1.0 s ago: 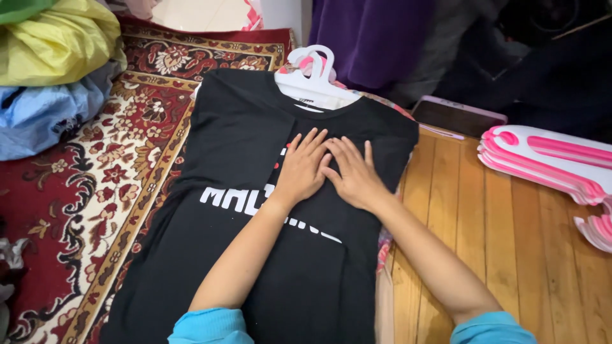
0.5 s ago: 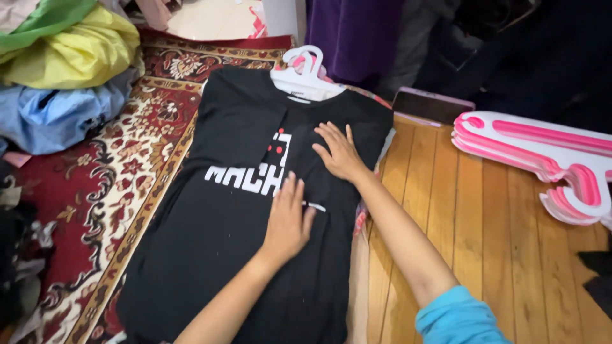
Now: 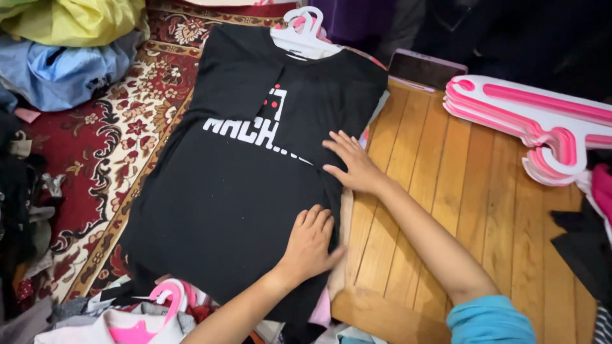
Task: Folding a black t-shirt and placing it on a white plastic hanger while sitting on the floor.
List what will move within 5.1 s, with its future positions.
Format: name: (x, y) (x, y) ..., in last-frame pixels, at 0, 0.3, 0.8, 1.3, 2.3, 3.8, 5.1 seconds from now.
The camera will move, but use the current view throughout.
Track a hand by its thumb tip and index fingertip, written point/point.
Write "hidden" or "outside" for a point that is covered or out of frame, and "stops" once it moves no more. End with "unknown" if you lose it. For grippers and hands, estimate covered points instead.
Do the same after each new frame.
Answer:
black t-shirt with white lettering: (251, 155) (250, 158) (249, 175) (241, 178) (245, 163) (253, 146) (263, 162)
left hand: (341, 246)/(333, 219) (325, 239)/(323, 230) (309, 277)/(307, 263) (272, 311)/(280, 299) (266, 279)/(266, 286) (339, 235)/(334, 205) (452, 187)/(462, 158)
right hand: (326, 167)/(323, 146) (336, 215)/(321, 216) (316, 245)/(312, 240) (313, 251)/(309, 243) (319, 186)/(324, 177) (323, 97)/(332, 76) (532, 214)/(543, 195)

